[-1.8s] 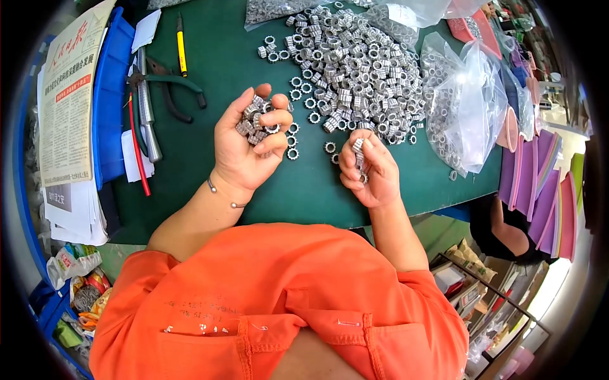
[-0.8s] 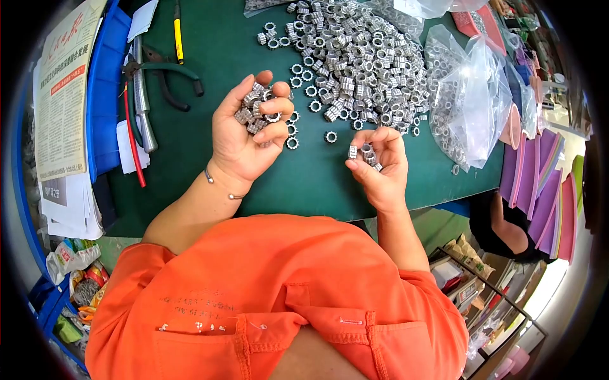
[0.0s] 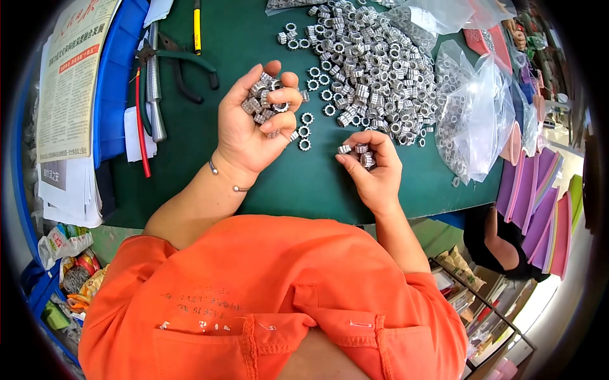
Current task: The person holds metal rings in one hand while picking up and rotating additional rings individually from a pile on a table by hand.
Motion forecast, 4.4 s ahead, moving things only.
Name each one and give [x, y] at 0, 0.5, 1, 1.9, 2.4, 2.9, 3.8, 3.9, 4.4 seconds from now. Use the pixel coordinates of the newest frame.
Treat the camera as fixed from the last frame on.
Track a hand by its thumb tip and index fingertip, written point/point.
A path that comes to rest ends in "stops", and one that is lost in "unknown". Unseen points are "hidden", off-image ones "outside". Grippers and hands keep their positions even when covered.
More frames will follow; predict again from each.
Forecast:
handful of metal rings: [265, 99] [248, 89] [247, 91] [244, 89] [245, 90] [246, 91] [246, 88] [245, 88] [236, 85]
small bunch of metal rings: [365, 157] hidden hidden hidden hidden [353, 147] [518, 132] hidden hidden
ridged metal ring: [307, 119] [307, 119] [307, 119] [307, 119] [320, 132] [328, 148] hidden hidden hidden
left hand: [256, 68]/[271, 65] [236, 58]/[250, 54] [239, 60]/[253, 55] [234, 58]/[248, 53] unknown
right hand: [340, 156]/[352, 140] [331, 117]/[335, 110] [335, 119]/[336, 114] [314, 118]/[314, 111] [332, 134]/[323, 117] [332, 148]/[331, 140] [532, 121]/[521, 118] [514, 105]/[509, 102] [340, 106]/[334, 101]

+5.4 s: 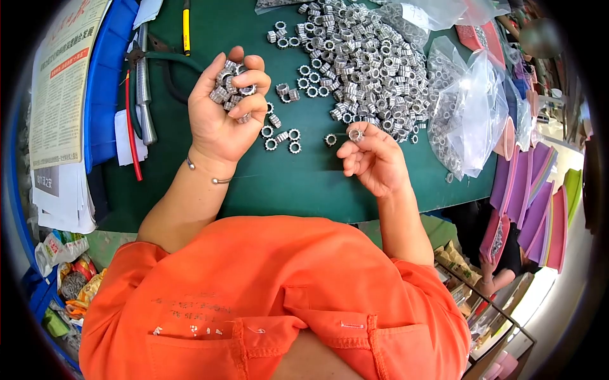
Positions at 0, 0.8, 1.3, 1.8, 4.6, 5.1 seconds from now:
ridged metal ring: [330, 140] [330, 140] [330, 140] [330, 140] [306, 140] [302, 141]
right hand: [362, 136]/[350, 130] [308, 138]/[302, 129] [320, 137]/[311, 136] [325, 143]/[322, 140] [298, 145]/[298, 136] [297, 149]/[301, 140]

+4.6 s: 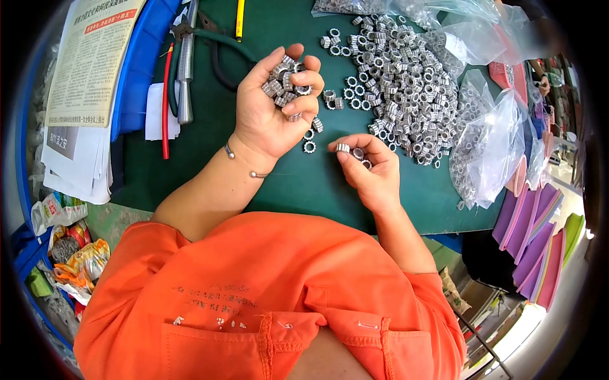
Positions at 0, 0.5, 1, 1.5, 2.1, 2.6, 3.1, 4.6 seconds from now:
handful of metal rings: [285, 83] [284, 82] [289, 86] [293, 90] [297, 86] [299, 92] stops
ridged metal ring: [343, 148] [339, 149] [341, 151] [367, 122] hidden hidden hidden hidden
small bunch of metal rings: [362, 158] [362, 157] [363, 158] hidden hidden [360, 110] stops
right hand: [338, 153]/[339, 144] [336, 156]/[341, 148] [338, 156]/[343, 150] [373, 124]/[362, 115] outside [327, 101]/[335, 80] [333, 112]/[343, 93] [337, 109]/[346, 93]

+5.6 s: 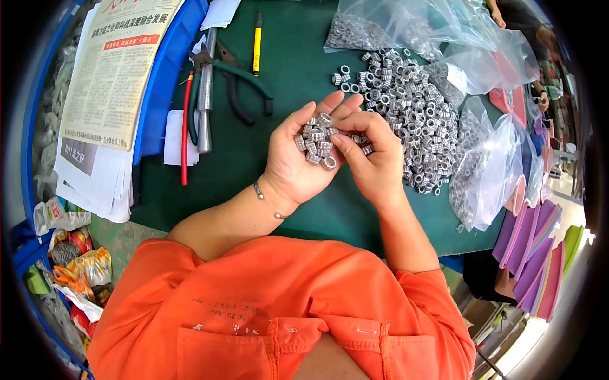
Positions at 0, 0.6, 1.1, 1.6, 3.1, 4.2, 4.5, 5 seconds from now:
small bunch of metal rings: [363, 143] [369, 146] [361, 143] [382, 162] [351, 159] [377, 163] [385, 153] [377, 169]
right hand: [336, 139]/[339, 123] [346, 136]/[364, 121] [339, 142]/[336, 123] [377, 136]/[369, 121] [327, 154]/[334, 143] [385, 134]/[374, 130] [361, 149]/[367, 130] [382, 139]/[374, 132]

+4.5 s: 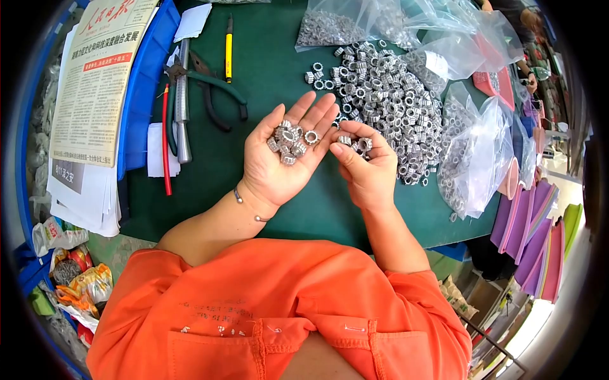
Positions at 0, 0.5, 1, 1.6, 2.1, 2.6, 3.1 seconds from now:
handful of metal rings: [289, 142] [291, 141] [293, 141] [301, 146] [296, 146] stops
small bunch of metal rings: [362, 147] [354, 164] [384, 165] hidden hidden hidden hidden
ridged metal ring: [311, 137] [313, 137] [314, 137] [321, 141] [330, 151] [349, 158] [343, 160]
right hand: [336, 145]/[342, 126] [357, 133]/[348, 127] [402, 139]/[387, 140] [518, 156]/[520, 145] [329, 158]/[328, 140] [359, 152]/[343, 152] [315, 165]/[318, 152]

